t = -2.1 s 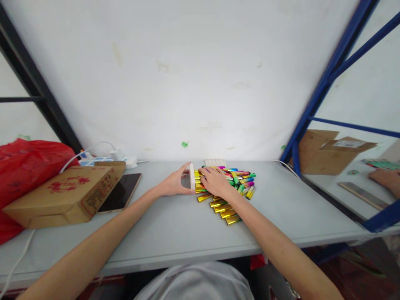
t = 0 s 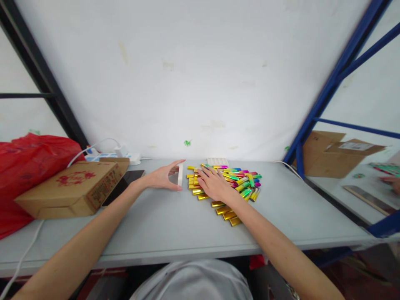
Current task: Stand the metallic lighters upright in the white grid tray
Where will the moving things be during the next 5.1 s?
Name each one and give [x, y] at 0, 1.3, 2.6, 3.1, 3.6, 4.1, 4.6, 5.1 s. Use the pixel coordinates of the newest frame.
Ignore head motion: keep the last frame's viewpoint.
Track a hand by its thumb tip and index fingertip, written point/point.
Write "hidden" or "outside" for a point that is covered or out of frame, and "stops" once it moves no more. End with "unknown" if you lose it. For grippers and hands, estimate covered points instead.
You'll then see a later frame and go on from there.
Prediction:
white grid tray: [181, 175] [193, 157] [202, 161] stops
white grid tray: [217, 162] [217, 162] [217, 162] [220, 161] [209, 164] [164, 188] [179, 189] [187, 189]
bunch of metallic lighters: [203, 181] [206, 180] [208, 182] [208, 182] [207, 183] [226, 182] stops
left hand: [180, 189]/[186, 160] [200, 162]/[184, 148] [193, 164]/[193, 161] [210, 164]/[210, 162] [207, 158]/[206, 158] [152, 193]/[147, 195] [164, 201]/[174, 185] [176, 199]/[188, 175]
right hand: [199, 179]/[197, 170] [204, 172]/[204, 169] [205, 173]/[207, 177] stops

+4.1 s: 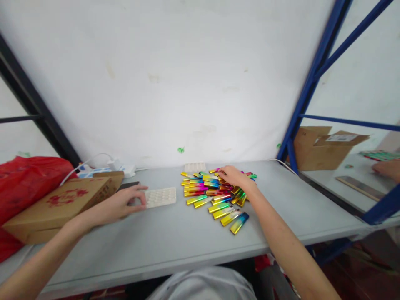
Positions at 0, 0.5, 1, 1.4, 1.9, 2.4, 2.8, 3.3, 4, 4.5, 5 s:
white grid tray: [160, 197] [170, 197] [175, 196] [184, 194] [191, 190] [186, 193] [186, 193] [184, 195] [180, 198] [180, 197] [183, 195]
gold metallic lighter: hidden [215, 172] [212, 172] [215, 167] [216, 163] [211, 168] [202, 173] [199, 179] [187, 182] [182, 183] [179, 184]
left hand: [148, 204]/[143, 207] [161, 211]/[171, 193] [173, 208]/[183, 182] [186, 205]/[189, 183] [191, 201]/[193, 183] [190, 202]/[191, 182] [187, 204]/[187, 187] [185, 207]/[186, 188] stops

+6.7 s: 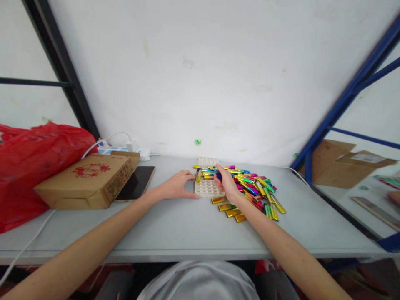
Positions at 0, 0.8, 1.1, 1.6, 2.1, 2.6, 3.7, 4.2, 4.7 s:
blue and gold lighter: [219, 177] [214, 176] [206, 177] [203, 178] [200, 177] stops
green and gold lighter: hidden hidden hidden hidden [268, 214] [268, 214] [271, 223] [244, 194] [219, 166]
right hand: [215, 163]/[219, 182] [212, 167]/[207, 175] [202, 175]/[205, 177] [200, 176]/[201, 178] [196, 176]/[199, 175] [194, 179]/[203, 181] [266, 225]/[271, 225] unknown

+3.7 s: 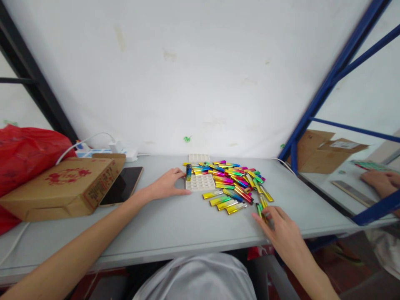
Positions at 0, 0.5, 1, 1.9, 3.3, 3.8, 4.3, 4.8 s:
green and gold lighter: [261, 212] [235, 189] [207, 162] [197, 173] [188, 176] stops
magenta and gold lighter: hidden hidden hidden hidden [220, 169] [221, 168] [213, 166] [207, 170]

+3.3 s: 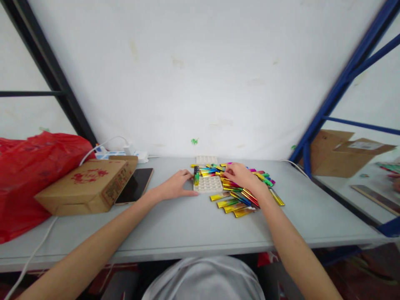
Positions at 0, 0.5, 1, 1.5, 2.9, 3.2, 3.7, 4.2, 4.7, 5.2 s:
magenta and gold lighter: [227, 171] [229, 170] [220, 167] [214, 171] [200, 179] [198, 181] stops
right hand: [224, 173]/[226, 175] [228, 175]/[227, 173] [212, 166]/[216, 173] [206, 168]/[215, 179] [197, 179]/[201, 183] [196, 181]/[199, 183] [203, 179]/[207, 183] [226, 171]/[226, 171] [226, 168]/[224, 164] [219, 161]/[218, 157]

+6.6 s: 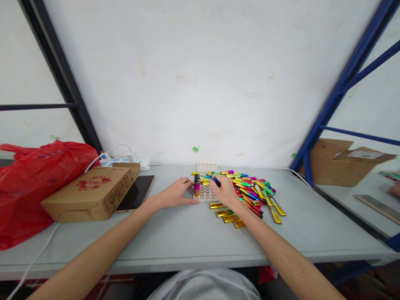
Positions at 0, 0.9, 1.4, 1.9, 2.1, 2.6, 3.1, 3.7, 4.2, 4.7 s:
blue and gold lighter: [216, 182] [202, 189] [196, 193] stops
magenta and gold lighter: hidden [225, 174] [225, 174] [225, 174] [223, 175] [219, 176] [223, 173] [221, 180] [221, 180] [218, 182]
right hand: [209, 179]/[215, 188] [197, 190]/[203, 195] [196, 194]/[205, 198] [222, 179]/[220, 178] [220, 180]/[219, 181] [220, 178]/[220, 178] [220, 170]/[220, 171] [217, 167]/[222, 185] [217, 171]/[221, 184] [214, 172]/[219, 187]

